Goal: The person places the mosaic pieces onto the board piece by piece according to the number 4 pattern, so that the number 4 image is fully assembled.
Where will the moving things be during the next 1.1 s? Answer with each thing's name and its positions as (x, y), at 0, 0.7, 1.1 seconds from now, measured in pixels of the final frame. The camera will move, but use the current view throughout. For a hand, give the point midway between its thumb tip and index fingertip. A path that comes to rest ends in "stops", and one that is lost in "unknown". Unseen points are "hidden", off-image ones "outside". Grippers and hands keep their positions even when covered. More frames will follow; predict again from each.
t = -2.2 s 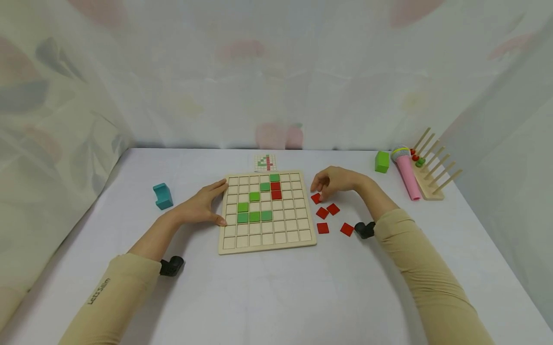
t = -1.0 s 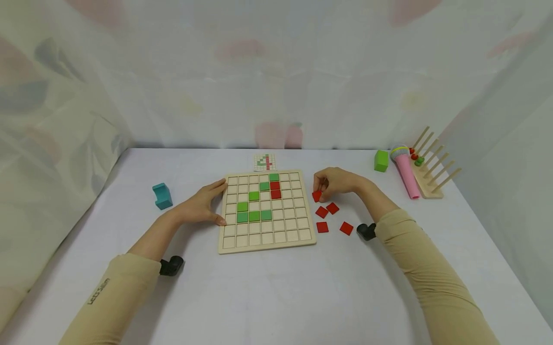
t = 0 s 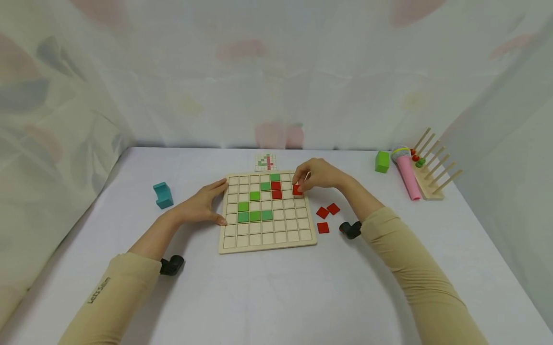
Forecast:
red square mosaic tile: (297, 190) (280, 199) hidden
right hand: (292, 187) (274, 195) unknown

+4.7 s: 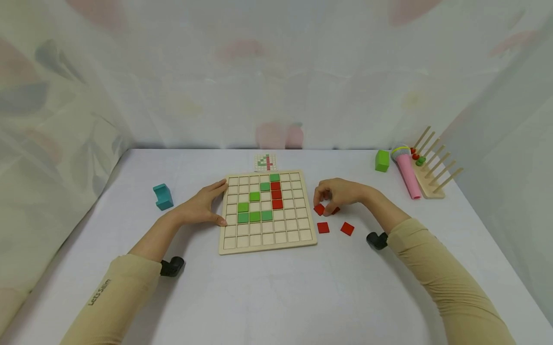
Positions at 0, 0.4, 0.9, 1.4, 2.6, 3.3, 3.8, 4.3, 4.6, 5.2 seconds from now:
red square mosaic tile: (320, 209) (320, 201) (304, 197) (284, 206) (279, 215) stops
right hand: (315, 211) (314, 200) (298, 197) (278, 205) (273, 212) (283, 205) (308, 201) (327, 204) (329, 208) (329, 211)

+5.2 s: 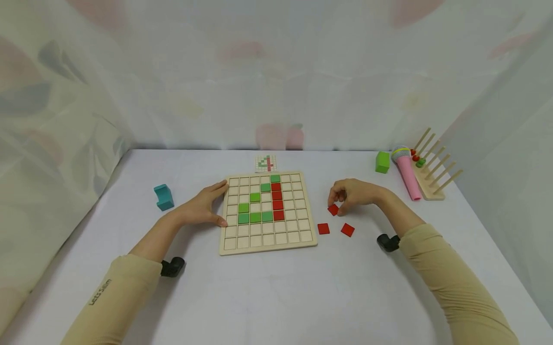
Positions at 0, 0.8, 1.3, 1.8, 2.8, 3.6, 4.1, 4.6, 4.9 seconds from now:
red square mosaic tile: (334, 209) (324, 205) (296, 212) (280, 222) (280, 227) stops
right hand: (329, 211) (316, 204) (289, 210) (273, 218) (273, 224) (301, 215) (318, 225) (317, 232) (318, 231)

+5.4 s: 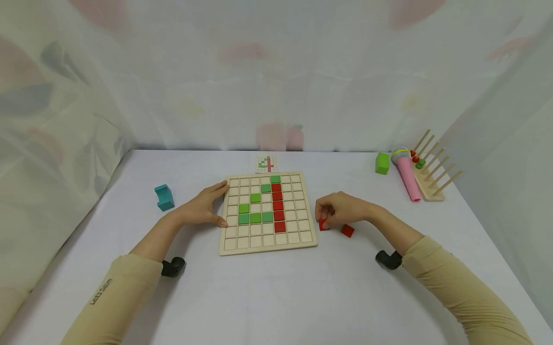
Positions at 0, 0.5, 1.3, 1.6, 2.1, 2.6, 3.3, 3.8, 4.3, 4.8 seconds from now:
red square mosaic tile: (324, 224) (317, 216) (286, 229) (281, 236) stops
right hand: (317, 226) (309, 214) (277, 228) (274, 233) (275, 236) (275, 235) (314, 218) (336, 222) (344, 231) (343, 232)

